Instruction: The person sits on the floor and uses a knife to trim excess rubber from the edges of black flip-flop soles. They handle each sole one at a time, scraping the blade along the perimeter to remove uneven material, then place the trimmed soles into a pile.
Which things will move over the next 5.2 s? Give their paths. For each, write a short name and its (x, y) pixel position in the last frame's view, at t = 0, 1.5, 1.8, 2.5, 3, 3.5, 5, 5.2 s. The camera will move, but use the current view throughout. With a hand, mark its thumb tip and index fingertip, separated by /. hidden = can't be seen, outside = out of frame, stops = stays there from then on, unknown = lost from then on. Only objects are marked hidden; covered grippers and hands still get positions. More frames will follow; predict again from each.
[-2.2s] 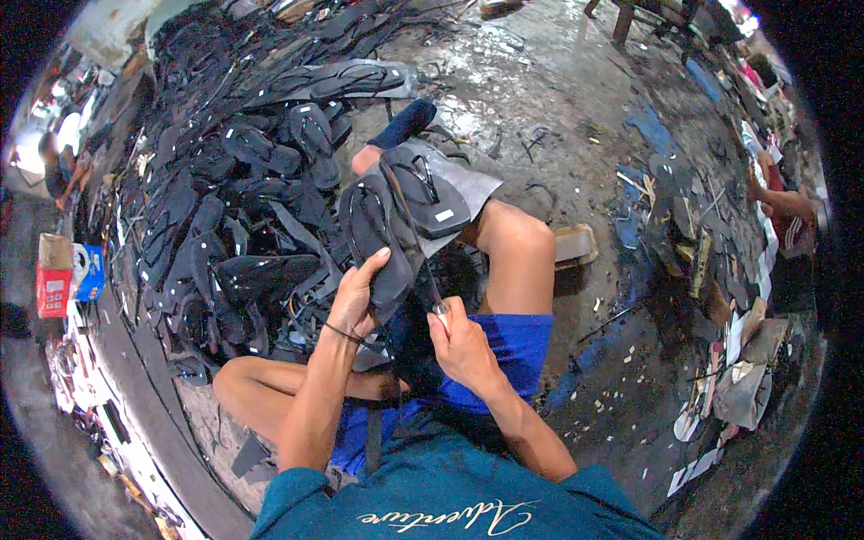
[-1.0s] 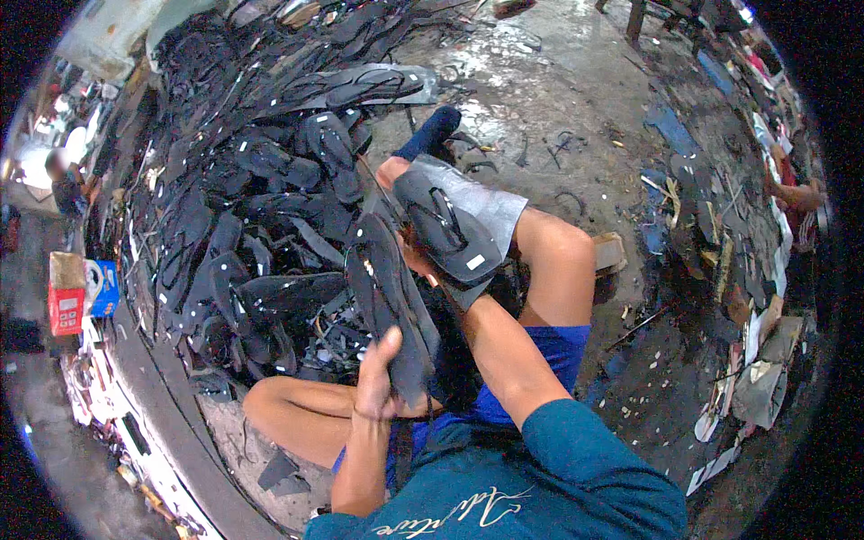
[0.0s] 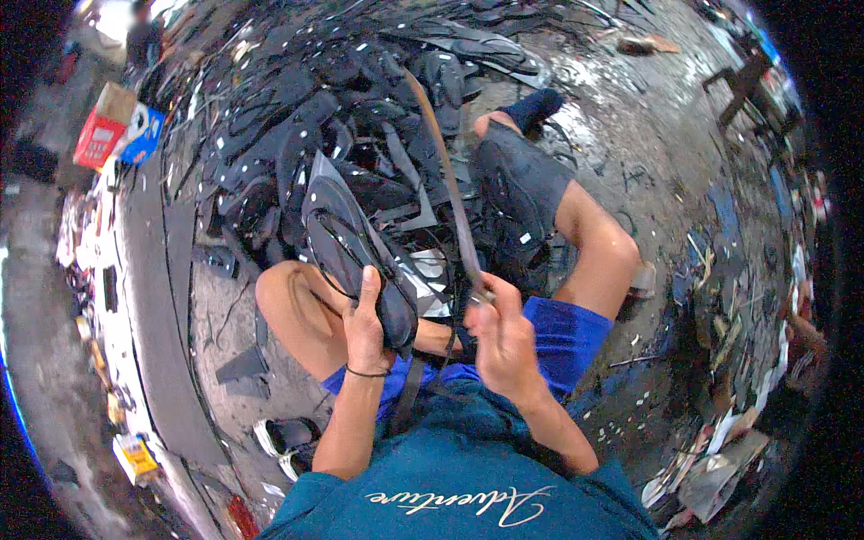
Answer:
long knife with orange handle: (459, 216) (362, 190) (375, 225) (384, 330) (400, 208) (450, 411) (469, 366) (451, 373)
black flip-flop with round sticker: (354, 256) (369, 315) (383, 342) (353, 367) (287, 312) (366, 411) (357, 298) (355, 309)
left hand: (372, 271)/(382, 268) (380, 346)/(406, 359) (327, 321)/(346, 289) (295, 298)/(298, 276) (263, 249)/(269, 218) (373, 411)/(366, 371) (364, 307)/(379, 291) (357, 327)/(368, 315)
right hand: (478, 310)/(475, 283) (388, 223)/(393, 222) (399, 298)/(404, 285) (445, 371)/(449, 343) (467, 292)/(465, 267) (524, 429)/(523, 402) (504, 409)/(509, 383) (498, 420)/(504, 396)

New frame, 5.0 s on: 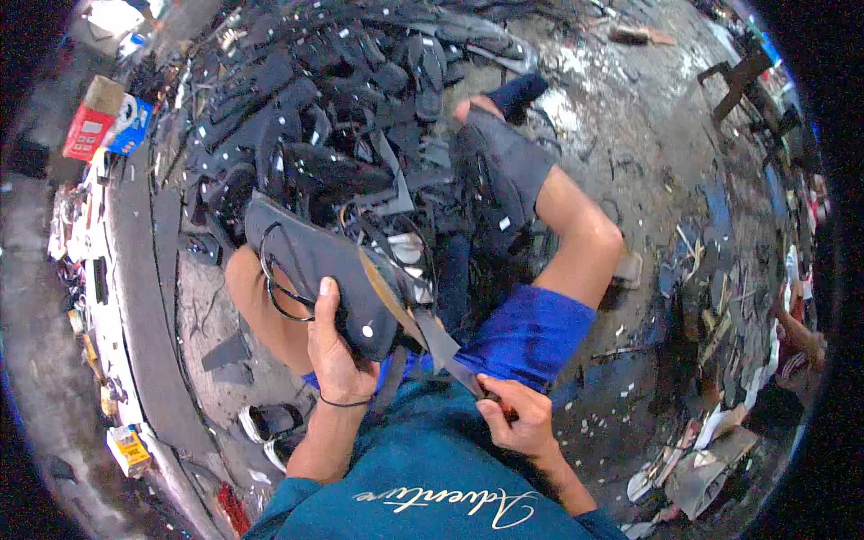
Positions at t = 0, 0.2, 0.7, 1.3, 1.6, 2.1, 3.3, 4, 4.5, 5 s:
long knife with orange handle: (439, 348) (420, 355) (384, 322) (395, 201) (343, 232) (370, 343) (326, 263) (654, 272) (579, 296) (623, 259)
black flip-flop with round sticker: (321, 277) (322, 288) (316, 290) (382, 337) (330, 344) (313, 375) (314, 326) (155, 159) hidden hidden
black flip-flop with rectangular sticker: (487, 182) (487, 182) (487, 182) (487, 182) (487, 182) (487, 182) (487, 182) (487, 182) (487, 182) (447, 203)
oblong grey rubber offcut: (520, 155) (520, 155) (520, 155) (520, 155) (520, 155) (520, 155) (520, 155) (520, 155) (520, 155) (497, 186)
left hand: (330, 286)/(347, 271) (326, 307)/(338, 296) (321, 310)/(336, 298) (393, 402)/(379, 351) (293, 264)/(301, 246) (298, 323)/(305, 309) (326, 363)/(362, 331) (186, 220)/(238, 146) (466, 193)/(452, 196) (434, 219)/(414, 199)
right hand: (474, 393)/(479, 367) (467, 405)/(474, 380) (437, 370)/(445, 345) (392, 280)/(399, 270) (411, 316)/(416, 284) (441, 374)/(447, 345) (413, 340)/(402, 295) (643, 297)/(636, 285) (570, 309)/(568, 312) (605, 292)/(620, 279)

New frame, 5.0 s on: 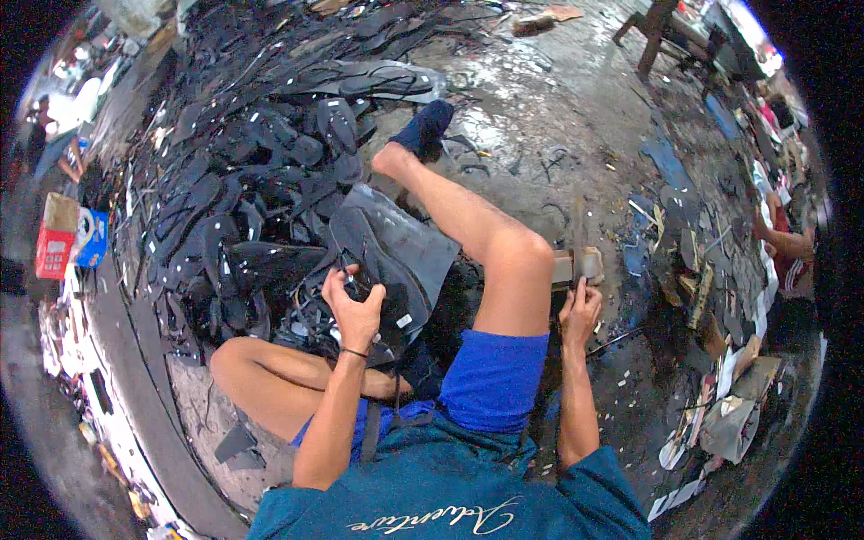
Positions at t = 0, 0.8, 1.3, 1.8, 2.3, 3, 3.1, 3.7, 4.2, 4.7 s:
long knife with orange handle: (579, 256) (355, 261) (393, 257) (407, 357) (405, 415) (350, 414) (344, 411) (284, 363) (288, 273) (334, 310)
black flip-flop with rectangular sticker: (381, 270) (363, 407) (376, 387) (299, 353) (307, 384) (313, 404) (312, 404) (303, 408) (326, 422) (263, 430)
oblong grey rubber offcut: (419, 243) (413, 386) (428, 384) (298, 291) (327, 329) (345, 354) (346, 357) (325, 350) (344, 303) (381, 299)
left hand: (376, 286)/(352, 272) (346, 350)/(351, 336) (391, 415)/(359, 377) (294, 351)/(312, 337) (310, 390)/(316, 375) (314, 417)/(318, 400) (316, 420)/(321, 403) (298, 413)/(323, 404) (353, 445)/(340, 419) (207, 365)/(228, 353)
right hand: (571, 294)/(582, 277) (375, 361)/(373, 329) (393, 332)/(402, 310) (471, 407)/(469, 384) (461, 450)/(461, 430) (413, 445)/(413, 426) (409, 441)/(409, 423) (375, 404)/(369, 380) (318, 322)/(318, 330) (383, 372)/(375, 349)

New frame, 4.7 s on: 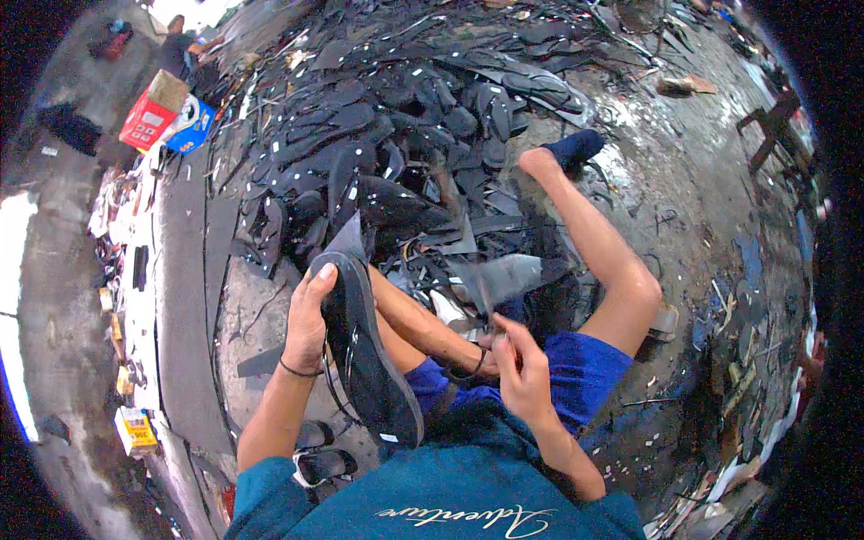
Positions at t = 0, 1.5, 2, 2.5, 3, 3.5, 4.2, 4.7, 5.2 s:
long knife with orange handle: (475, 267) (600, 212) (515, 331) (473, 377) (459, 376) (452, 373) (445, 382) (478, 258) (435, 391)
black flip-flop with rectangular sticker: (365, 351) (322, 212) (422, 288) (401, 317) (395, 316) (395, 318) (394, 335) (441, 366) (381, 380)
left hand: (327, 266)/(349, 265) (208, 204)/(237, 177) (438, 299)/(452, 294) (418, 346)/(427, 332) (406, 355)/(414, 340) (404, 357)/(413, 344) (418, 387)/(423, 368) (449, 450)/(456, 405) (331, 306)/(354, 301)
right hand: (497, 341)/(496, 317) (598, 281)/(585, 255) (543, 400)/(554, 379) (516, 428)/(527, 407) (506, 422)/(517, 402) (493, 418)/(505, 397) (485, 422)/(494, 404) (463, 339)/(473, 328) (485, 434)/(486, 408)

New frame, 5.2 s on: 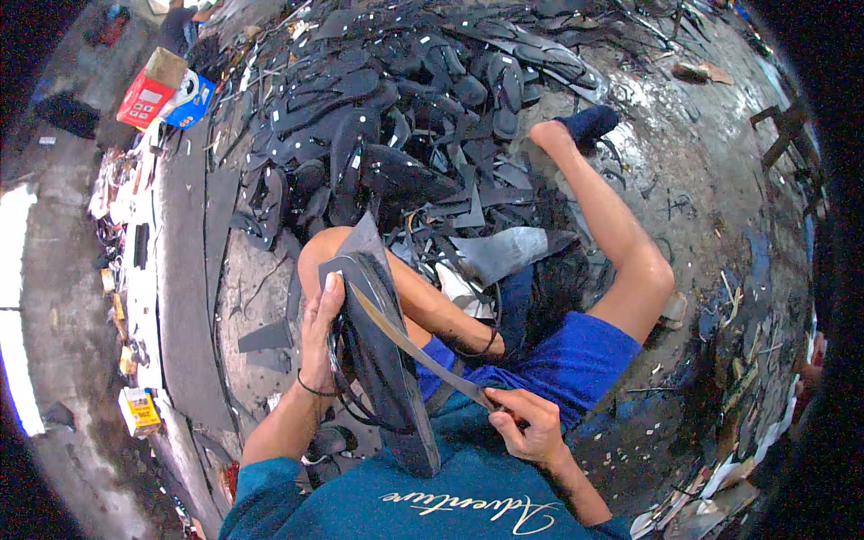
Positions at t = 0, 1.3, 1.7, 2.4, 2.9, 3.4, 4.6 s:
long knife with orange handle: (439, 370) (461, 385) (637, 233) (665, 354) (638, 105) (587, 33) (706, 159)
black flip-flop with rectangular sticker: (382, 358) (417, 425) (376, 345) (329, 181) hidden hidden hidden
long rubber sheet with flip-flops: (533, 51) (533, 51) (533, 51) (533, 51) (533, 51) (480, 12) (635, 161)
black flip-flop with rectangular sticker: hidden hidden hidden hidden hidden (396, 12) (561, 181)
square grey rubber offcut: hidden hidden hidden hidden hidden outside (487, 214)
left hand: (329, 279)/(354, 273) (436, 414)/(435, 389) (378, 275)/(375, 253) (336, 183)/(307, 167) (418, 118)/(410, 94) (466, 81)/(466, 88) (507, 211)/(517, 209)
right hand: (490, 416)/(491, 389) (526, 420)/(525, 389) (640, 321)/(621, 298) (647, 361)/(654, 361) (636, 138)/(649, 138) (585, 63)/(596, 59) (692, 189)/(706, 195)

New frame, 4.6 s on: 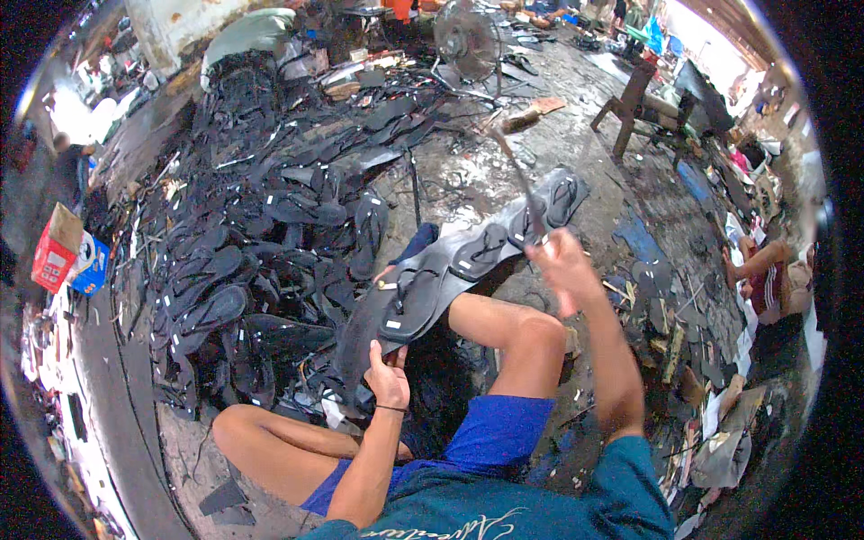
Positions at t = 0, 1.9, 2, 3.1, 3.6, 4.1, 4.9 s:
long knife with orange handle: (535, 216) (382, 328) (383, 334) (420, 366) (408, 330) (412, 338) (329, 328)
long rubber sheet with flip-flops: (466, 256) (463, 298) (463, 298) (449, 296) (465, 283) (447, 291) (447, 291)
black flip-flop with rectangular sticker: (412, 297) (435, 329) (435, 329) (350, 353) (356, 359) (359, 361) (266, 381)
square grey rubber offcut: (356, 351) (245, 331) (245, 331) (245, 331) (245, 331) (245, 331) hidden
left hand: (373, 342)/(382, 336) (308, 334)/(323, 342) (341, 342)/(350, 352) (385, 344)/(402, 356) (394, 350)/(412, 358) (394, 350)/(413, 358) (301, 427)/(286, 395)
right hand: (528, 251)/(547, 244) (369, 363)/(372, 361) (379, 372)/(381, 367) (421, 411)/(429, 406) (409, 389)/(421, 381) (405, 363)/(414, 365) (332, 402)/(323, 385)

